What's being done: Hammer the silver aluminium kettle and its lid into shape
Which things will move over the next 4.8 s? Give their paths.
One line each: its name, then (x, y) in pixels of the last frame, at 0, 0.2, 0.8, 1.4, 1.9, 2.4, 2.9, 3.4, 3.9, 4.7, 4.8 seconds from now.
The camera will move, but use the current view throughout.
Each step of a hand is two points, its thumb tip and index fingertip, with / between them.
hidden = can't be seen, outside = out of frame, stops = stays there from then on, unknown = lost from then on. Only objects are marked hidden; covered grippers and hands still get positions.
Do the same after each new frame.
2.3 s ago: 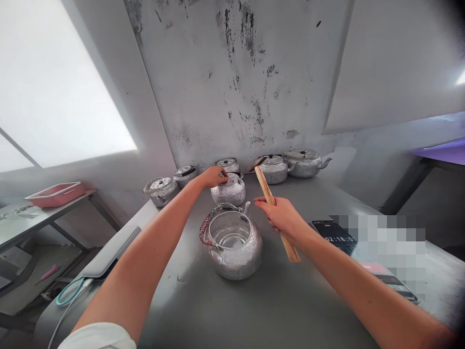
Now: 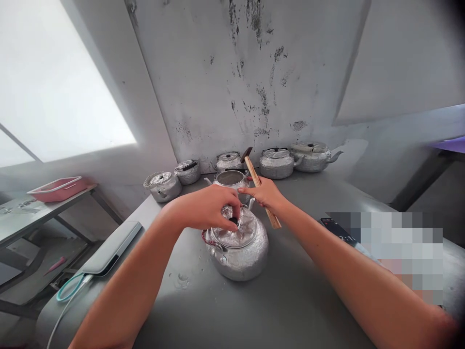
silver kettle with braided handle: (239, 248) (239, 248) (239, 248) (239, 248) (239, 248) (239, 248) (239, 248) (239, 248) (218, 231) (208, 221) (198, 222)
wooden-handled hammer: (263, 185) (264, 184) (282, 214) (283, 222) (280, 224) (287, 214) (288, 214) (288, 211) (278, 203) (252, 191) (254, 194)
silver lid with black knob and strainer: (234, 227) (234, 225) (233, 226) (235, 223) (216, 167) (232, 168) (232, 175) (222, 172) stops
left hand: (240, 228)/(237, 224) (246, 235)/(238, 225) (243, 250)/(237, 215) (245, 245)/(242, 209) (229, 179)/(219, 150) (241, 174)/(235, 164) (243, 184)/(235, 172) (233, 182)/(226, 177) (205, 212)/(205, 212) (212, 216)/(220, 191) (211, 215)/(222, 191)

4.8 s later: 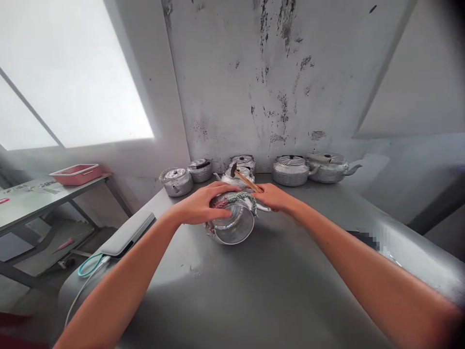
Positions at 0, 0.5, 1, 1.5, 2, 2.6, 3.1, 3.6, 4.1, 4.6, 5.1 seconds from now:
silver kettle with braided handle: (232, 217) (225, 213) (231, 213) (237, 216) (235, 215) (224, 207) (219, 204) (217, 205) stops
wooden-handled hammer: (270, 198) (299, 219) (280, 259) (275, 266) (274, 264) (271, 255) (271, 250) (274, 246) (275, 246) (273, 247) (270, 247)
left hand: (231, 214)/(241, 192) (246, 202)/(247, 194) (259, 204)/(256, 202) (262, 215)/(259, 206) (262, 213)/(258, 206) (241, 188)/(244, 191) (230, 181)/(235, 184) unknown

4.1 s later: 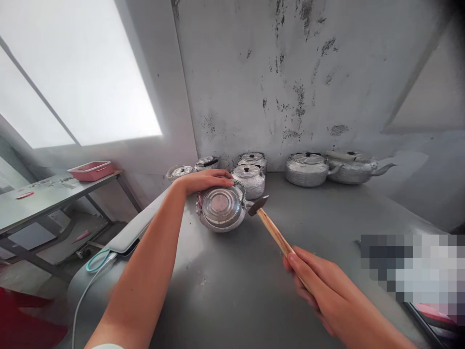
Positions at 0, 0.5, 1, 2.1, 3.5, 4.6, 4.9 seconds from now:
silver kettle with braided handle: (222, 207) (223, 205) (223, 206) (235, 206) (242, 214) (241, 212) (240, 210)
wooden-handled hammer: (291, 255) (287, 256) (285, 256) (285, 258) (277, 269) (274, 269) (273, 262)
left hand: (234, 183)/(235, 183) (234, 178)/(239, 178) (236, 176)/(236, 181) (235, 190)/(239, 182) (260, 201)/(250, 182) (260, 188)/(257, 188) (258, 186)/(255, 187)
right hand: (287, 251)/(289, 277) (284, 252)/(294, 282) (281, 254)/(292, 283) (279, 257)/(294, 286) (275, 264)/(274, 289) (266, 259)/(260, 273) (267, 258)/(262, 276)

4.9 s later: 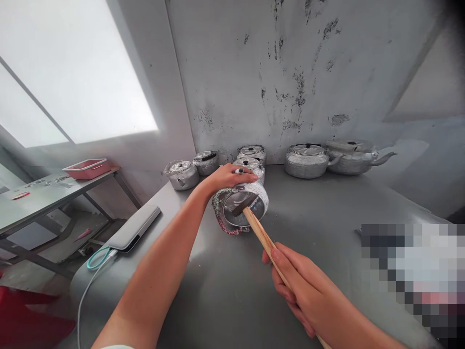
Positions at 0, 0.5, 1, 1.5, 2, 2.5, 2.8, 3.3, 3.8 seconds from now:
left hand: (258, 179)/(255, 179) (256, 177)/(253, 178) (255, 176)/(252, 179) (249, 192)/(245, 173) (258, 192)/(248, 173) (265, 184)/(251, 175) (260, 173)/(252, 176) (248, 170)/(247, 183) (246, 171)/(241, 182)
right hand: (269, 250)/(263, 268) (269, 251)/(265, 271) (272, 247)/(273, 272) (273, 255)/(279, 281) (272, 256)/(278, 283) (273, 252)/(267, 273) (272, 252)/(268, 275) (271, 250)/(266, 270) (268, 248)/(261, 265)

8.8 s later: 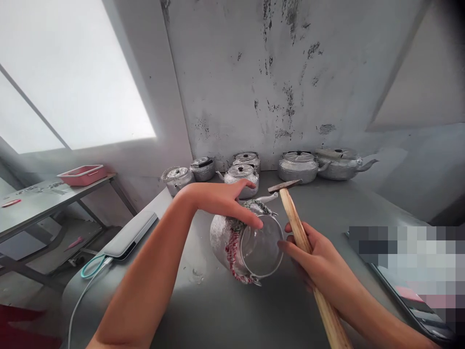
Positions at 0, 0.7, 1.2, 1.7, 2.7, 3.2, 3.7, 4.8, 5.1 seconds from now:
silver kettle with braided handle: (247, 240) (241, 212) (239, 211) (249, 212) (251, 212) (249, 212) stops
wooden-handled hammer: (305, 252) (296, 259) (289, 263) (281, 267) (286, 277) (279, 272) (279, 266) (279, 268) (281, 271)
left hand: (258, 226)/(254, 186) (243, 229)/(254, 179) (244, 223)/(251, 181) (274, 229)/(263, 186) (268, 225)/(263, 186) (266, 222)/(261, 185) (265, 222)/(260, 185) (258, 218)/(254, 185) (270, 220)/(255, 182)

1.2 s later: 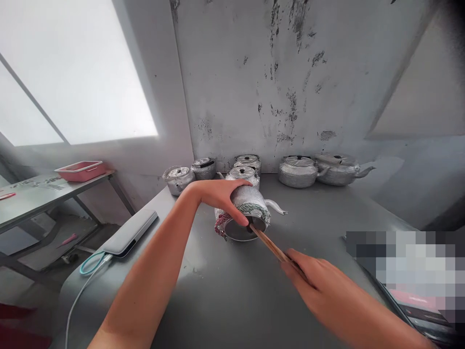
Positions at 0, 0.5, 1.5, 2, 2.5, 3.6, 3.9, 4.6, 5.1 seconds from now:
silver kettle with braided handle: (243, 212) (252, 213) (254, 214) (252, 214) (252, 213) (249, 213) (250, 214) stops
wooden-handled hammer: (291, 265) (283, 268) (287, 278) (280, 273) (280, 267) (280, 269) (282, 272) (282, 276) (279, 277)
left hand: (248, 224)/(254, 183) (277, 231)/(266, 189) (271, 227)/(266, 189) (269, 224)/(264, 188) (269, 224)/(263, 187) (261, 220)/(257, 187) (274, 222)/(258, 184) (266, 221)/(261, 188) (254, 227)/(257, 186)
right hand: (281, 262)/(295, 286) (267, 246)/(269, 269) (269, 244)/(260, 256) (266, 260)/(267, 272) (270, 251)/(267, 273) (267, 247)/(275, 276) (269, 247)/(265, 262) (267, 255)/(266, 270) (263, 252)/(263, 275)

